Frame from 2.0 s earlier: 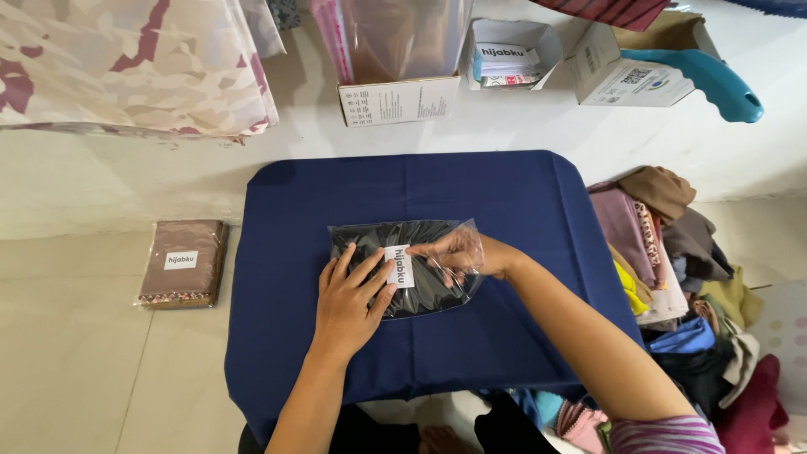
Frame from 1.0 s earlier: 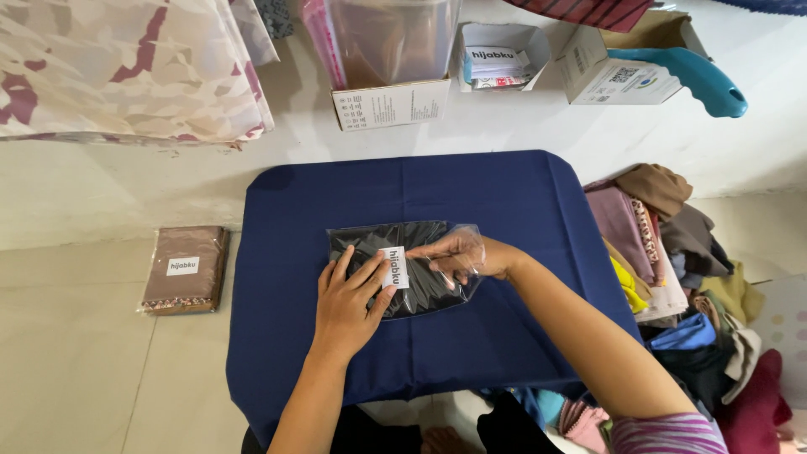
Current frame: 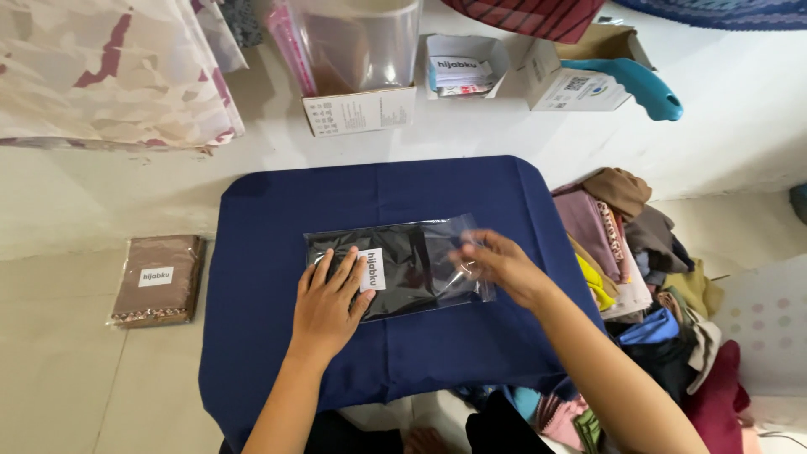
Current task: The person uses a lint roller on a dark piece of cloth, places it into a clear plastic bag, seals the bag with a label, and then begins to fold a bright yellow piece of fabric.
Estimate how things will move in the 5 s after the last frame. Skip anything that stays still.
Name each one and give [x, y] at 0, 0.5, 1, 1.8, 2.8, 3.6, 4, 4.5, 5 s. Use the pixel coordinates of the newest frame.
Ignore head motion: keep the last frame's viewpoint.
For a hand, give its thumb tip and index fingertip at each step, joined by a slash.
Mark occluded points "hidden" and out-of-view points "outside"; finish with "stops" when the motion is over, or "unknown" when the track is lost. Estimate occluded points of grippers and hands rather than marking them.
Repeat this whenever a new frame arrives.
black cloth in labeled clear plastic bag: [382, 270] [377, 273] [380, 269] [382, 269] [422, 220] [427, 254] [426, 249] [426, 242] [426, 241]
left hand: [372, 292]/[364, 260] [353, 259]/[347, 223] [371, 265]/[367, 234] [373, 267]/[360, 233] [435, 190]/[427, 178] [392, 315]/[412, 304] [390, 320]/[404, 307] [386, 276]/[378, 290] [385, 275]/[371, 293]
right hand: [465, 246]/[461, 236] [424, 234]/[434, 191] [373, 275]/[375, 233] [377, 283]/[397, 227] [458, 242]/[466, 205] [468, 306]/[448, 292] [473, 320]/[450, 304] [466, 277]/[470, 270] [467, 263]/[474, 272]

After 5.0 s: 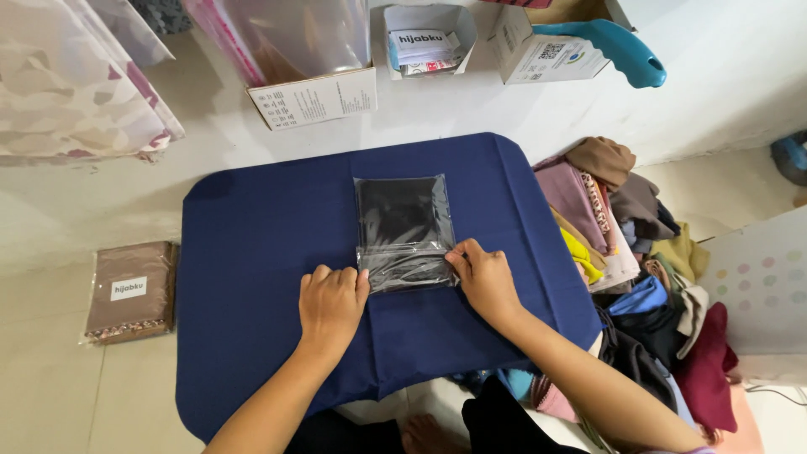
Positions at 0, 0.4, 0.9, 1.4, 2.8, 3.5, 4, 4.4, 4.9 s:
left hand: [364, 274]/[351, 293] [427, 259]/[420, 226] [419, 230]/[401, 195] [420, 234]/[402, 195] [418, 236]/[400, 199] [410, 236]/[403, 198] [406, 220]/[389, 190] stops
right hand: [449, 254]/[458, 262] [447, 256]/[454, 247] [446, 241]/[456, 217] [399, 234]/[414, 191] [396, 230]/[405, 197] [410, 210]/[410, 179] [409, 209]/[401, 183] [409, 215]/[399, 189] [408, 214]/[399, 191]

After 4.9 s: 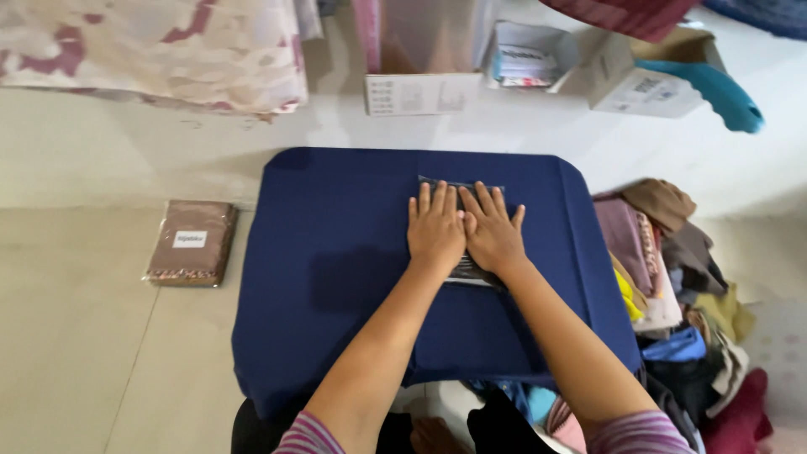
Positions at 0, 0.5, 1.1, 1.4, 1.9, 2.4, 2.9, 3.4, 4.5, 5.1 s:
left hand: [460, 214]/[452, 189] [461, 214]/[453, 187] [460, 212]/[453, 186] [461, 211]/[453, 185] [462, 216]/[460, 188] [467, 240]/[465, 212] [465, 240]/[461, 210] [459, 270]/[449, 256] [450, 219]/[460, 205] [458, 220]/[448, 191]
right hand: [467, 214]/[461, 191] [467, 216]/[461, 189] [481, 225]/[484, 196] [472, 235]/[483, 205] [471, 238]/[482, 208] [469, 237]/[481, 207] [481, 229]/[483, 206] [498, 272]/[501, 259] [452, 243]/[466, 209] [459, 244]/[465, 209]

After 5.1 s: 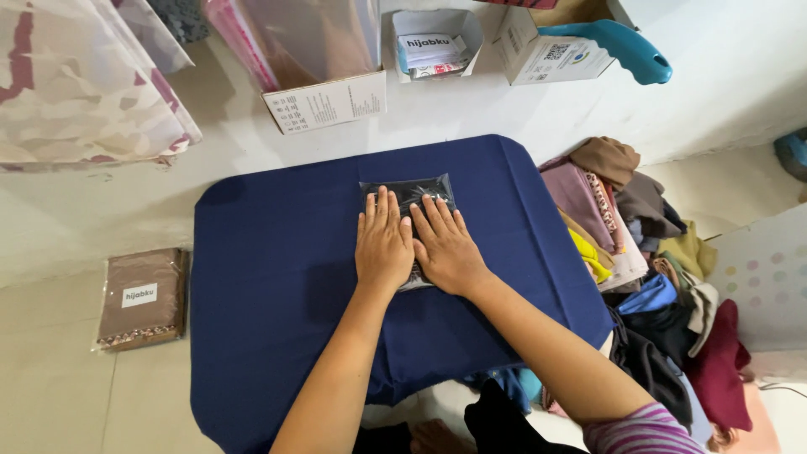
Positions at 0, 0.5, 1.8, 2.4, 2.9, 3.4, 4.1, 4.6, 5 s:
black cloth in labeled clear plastic bag: [410, 232] [409, 231] [409, 231] [408, 232] [408, 233] [406, 233] [420, 230] [427, 177] [416, 245]
left hand: [407, 220]/[392, 193] [407, 224]/[391, 194] [415, 210]/[397, 181] [410, 207]/[398, 188] [409, 207]/[398, 189] [408, 208]/[397, 187] [400, 201]/[385, 177] [323, 186]/[372, 218] [399, 222]/[401, 214]
right hand: [413, 245]/[413, 208] [413, 222]/[409, 190] [415, 225]/[407, 191] [412, 223]/[412, 191] [411, 223]/[411, 192] [413, 224]/[412, 188] [434, 241]/[443, 226] [458, 212]/[469, 179] [451, 230]/[439, 222]

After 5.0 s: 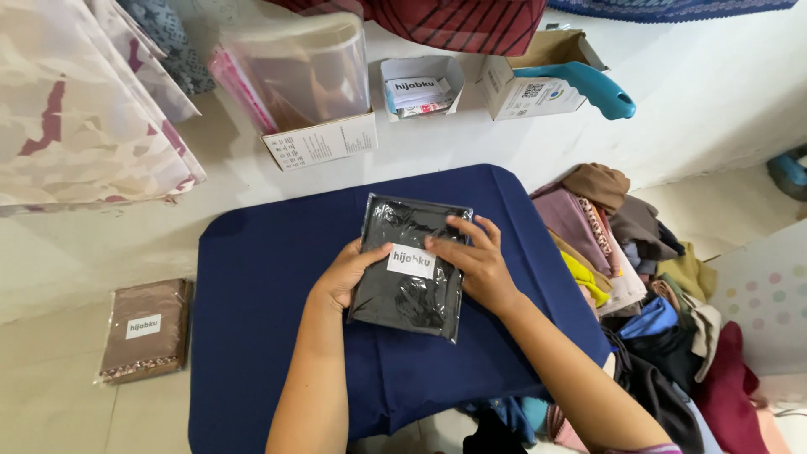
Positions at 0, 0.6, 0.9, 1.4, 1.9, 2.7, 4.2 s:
black cloth in labeled clear plastic bag: [409, 267] [183, 309] outside [122, 319] [148, 326] [131, 326] [173, 386]
left hand: [392, 245]/[394, 238] [174, 299]/[174, 307] outside [111, 304]/[115, 299] [117, 322]/[99, 321] [173, 310]/[154, 292] [187, 412]/[174, 378]
right hand: [441, 252]/[429, 244] [466, 250]/[462, 220] [464, 244]/[453, 228] [463, 255]/[452, 237] [462, 249]/[451, 231] [459, 244]/[448, 227] [662, 298]/[659, 265]

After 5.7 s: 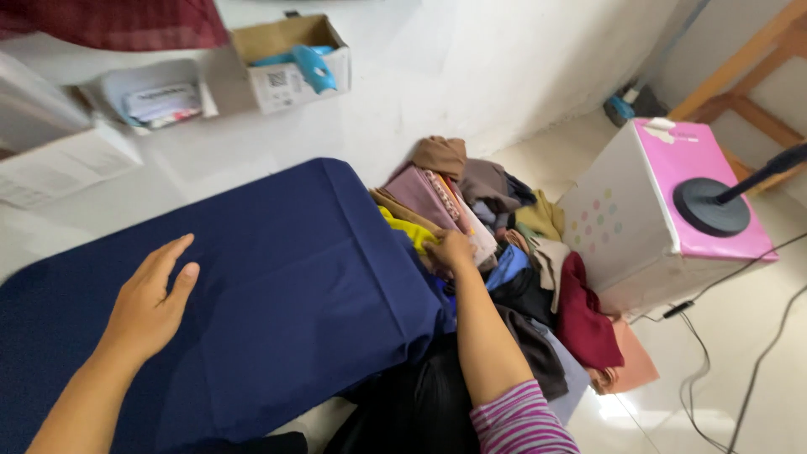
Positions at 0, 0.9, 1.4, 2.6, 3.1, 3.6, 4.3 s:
bright yellow fabric: [411, 233] [318, 287] [310, 295] [301, 299] [295, 297] [281, 301] [285, 294]
left hand: [191, 267]/[191, 237] [114, 355]/[118, 323] [273, 301]/[247, 292] [236, 288]/[238, 281] [200, 277]/[192, 271] [218, 258]/[217, 242] [226, 253]/[213, 228]
right hand: [422, 243]/[434, 235] [219, 385]/[180, 387] [327, 271]/[316, 243] [324, 287]/[312, 280] [299, 292]/[299, 288] [241, 277]/[236, 274] [226, 249]/[223, 251]

